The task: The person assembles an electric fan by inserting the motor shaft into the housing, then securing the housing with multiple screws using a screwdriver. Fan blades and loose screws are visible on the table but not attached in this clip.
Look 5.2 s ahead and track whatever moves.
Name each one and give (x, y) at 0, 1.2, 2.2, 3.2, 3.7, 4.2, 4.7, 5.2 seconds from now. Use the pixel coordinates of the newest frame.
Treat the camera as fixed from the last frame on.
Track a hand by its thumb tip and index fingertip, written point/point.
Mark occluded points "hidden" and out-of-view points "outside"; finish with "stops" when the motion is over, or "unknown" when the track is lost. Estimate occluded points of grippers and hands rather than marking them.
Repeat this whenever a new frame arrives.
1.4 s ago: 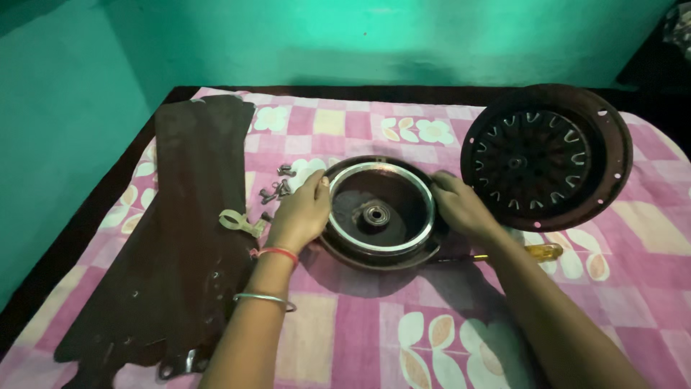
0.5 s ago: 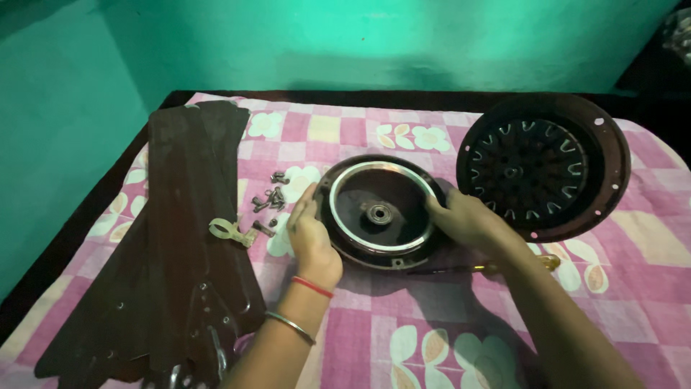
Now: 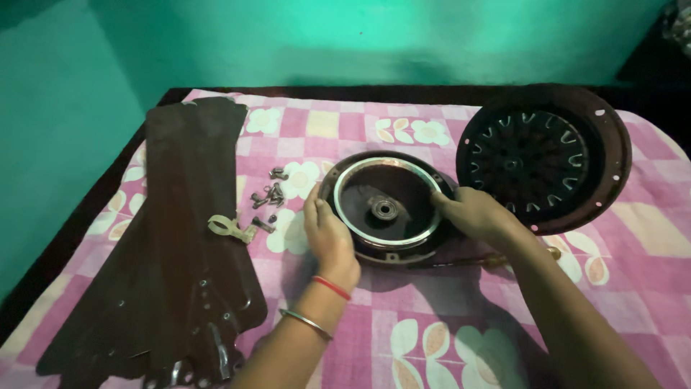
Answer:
round lower motor housing with silver ring: (387, 209) (390, 204) (391, 201) (391, 202) (392, 203) (391, 199) (393, 201) (411, 196)
yellow-handled screwdriver: (494, 260) (526, 266) (527, 259) (527, 259) (527, 259) (527, 259) (558, 262) (612, 272)
left hand: (320, 200)/(323, 183) (323, 187)/(328, 173) (322, 192)/(325, 175) (328, 203)/(326, 184) (336, 196)/(324, 182) (327, 192)/(323, 179) (338, 190)/(326, 177) (419, 210)/(408, 170)
right hand: (435, 195)/(452, 212) (460, 224)/(471, 252) (447, 219)/(441, 209) (452, 213)/(446, 209) (454, 211)/(453, 204) (459, 204)/(458, 228) (495, 259)/(495, 260) (589, 240)/(583, 257)

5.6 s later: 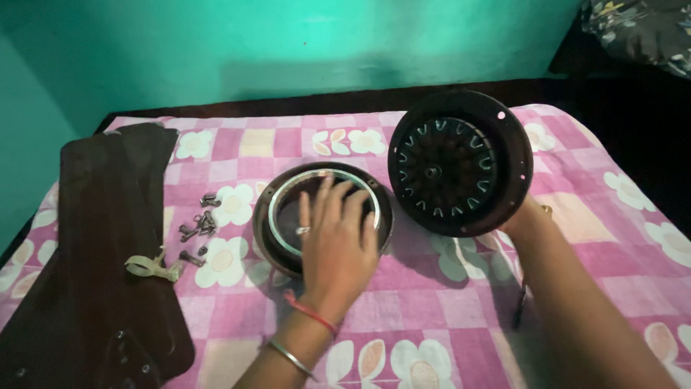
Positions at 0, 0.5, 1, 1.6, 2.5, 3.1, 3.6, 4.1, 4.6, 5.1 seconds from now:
round lower motor housing with silver ring: (322, 220) (322, 220) (322, 220) (323, 226) (302, 231) (301, 237) stops
upper motor housing with stator and long rod: (460, 163) (457, 168) (458, 166) (415, 201) (319, 214) (298, 210) (300, 219) stops
left hand: (369, 219)/(363, 192) (420, 201)/(415, 174) (415, 180)/(423, 167) (270, 218)/(272, 201) (220, 210)/(251, 193) (200, 221)/(232, 200) stops
right hand: (467, 173)/(457, 161) (467, 149)/(460, 160) (476, 139)/(470, 164) (471, 95)/(467, 147) (359, 125)/(368, 171) (310, 109)/(324, 155) (306, 131)/(322, 168) (300, 144)/(317, 174) (294, 140)/(312, 175) (295, 137)/(307, 165)

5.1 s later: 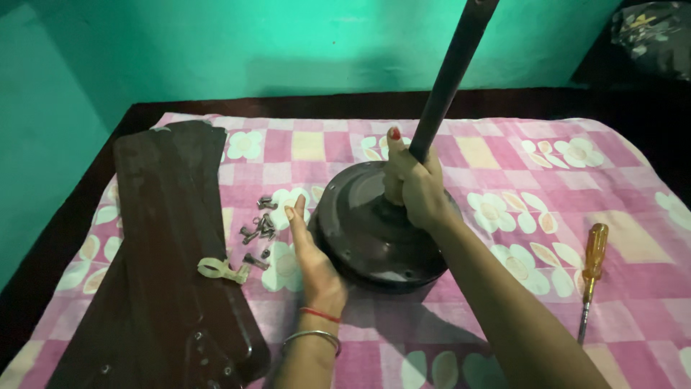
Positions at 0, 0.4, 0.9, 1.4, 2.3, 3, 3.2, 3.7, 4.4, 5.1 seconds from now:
round lower motor housing with silver ring: (381, 238) (378, 236) (382, 237) (380, 239) (383, 234) (383, 235) (382, 234) (380, 238) (393, 238) (397, 239)
left hand: (286, 214)/(305, 191) (284, 213)/(304, 192) (284, 215)/(304, 194) (286, 216)/(305, 193) (281, 213)/(303, 192) (280, 213)/(306, 191) (281, 212)/(305, 191) (289, 210)/(311, 192) (313, 212)/(322, 192) (389, 268)/(328, 198)
right hand: (393, 138)/(403, 167) (395, 136)/(411, 170) (411, 131)/(413, 170) (394, 132)/(411, 168) (403, 135)/(409, 172) (385, 139)/(396, 172) (397, 142)/(394, 178) (381, 162)/(393, 182) (424, 257)/(453, 195) (413, 298)/(465, 195)

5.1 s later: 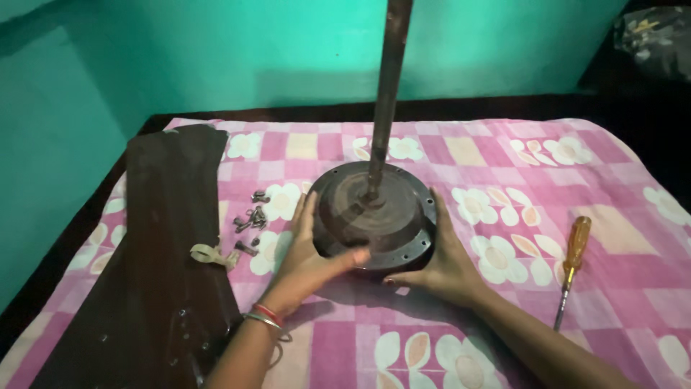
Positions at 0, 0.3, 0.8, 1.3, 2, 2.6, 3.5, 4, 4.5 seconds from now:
left hand: (362, 252)/(310, 190) (371, 284)/(322, 198) (380, 281)/(309, 198) (383, 280)/(310, 202) (383, 288)/(308, 195) (390, 276)/(306, 209) (384, 282)/(308, 206) (391, 276)/(311, 208) (388, 274)/(315, 203)
right hand: (388, 283)/(437, 185) (389, 284)/(443, 186) (389, 287)/(442, 189) (390, 284)/(437, 189) (385, 284)/(462, 190) (385, 281)/(436, 191) (384, 285)/(442, 190) (385, 280)/(435, 192) (418, 288)/(443, 184)

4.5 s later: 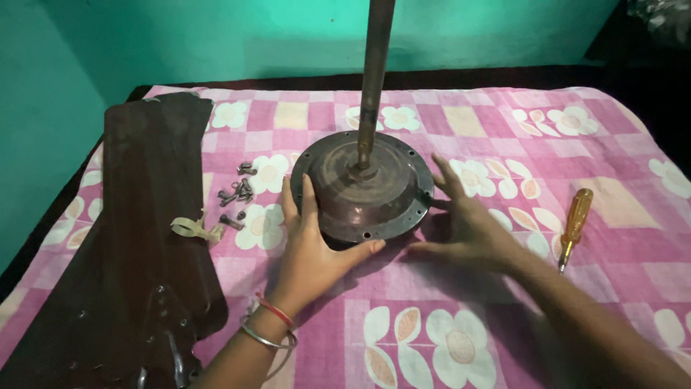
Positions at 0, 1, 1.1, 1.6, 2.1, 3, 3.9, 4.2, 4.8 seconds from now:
yellow-handled screwdriver: (569, 242) (443, 213) (401, 206) (333, 151) (386, 168) (355, 178) (402, 169) (416, 167) (364, 162)
left hand: (378, 245)/(300, 171) (392, 233)/(358, 170) (403, 235)/(369, 163) (342, 157)/(280, 65) (399, 173)/(397, 79) (372, 169)/(364, 105) (439, 116)/(432, 162) (453, 109)/(448, 156) (356, 96)/(376, 148)
right hand: (409, 259)/(438, 150) (439, 185)/(442, 159) (400, 193)/(402, 164) (369, 256)/(386, 178) (369, 253)/(396, 177) (369, 258)/(432, 165) (373, 255)/(422, 164) (378, 253)/(411, 167) (368, 257)/(423, 167)

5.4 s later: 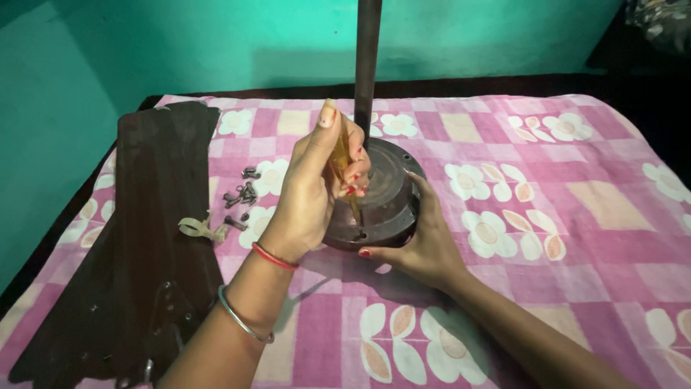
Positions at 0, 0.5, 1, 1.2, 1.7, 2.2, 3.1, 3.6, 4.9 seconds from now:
yellow-handled screwdriver: (344, 173) (400, 178) (404, 173) (403, 159) (358, 125) (508, 222) (475, 241) stops
left hand: (322, 106)/(351, 153) (415, 123)/(422, 169) (440, 121)/(433, 167) (445, 116)/(441, 158) (384, 78)/(397, 99) (549, 255)/(553, 254) (220, 188)/(218, 181) (227, 211)/(235, 201) (261, 210)/(266, 189)
right hand: (366, 256)/(414, 172) (370, 253)/(410, 172) (375, 255)/(396, 181) (372, 254)/(398, 183) (375, 254)/(383, 225) (390, 253)/(374, 233) (380, 259)/(384, 211) (379, 253)/(383, 190) (379, 255)/(380, 193)

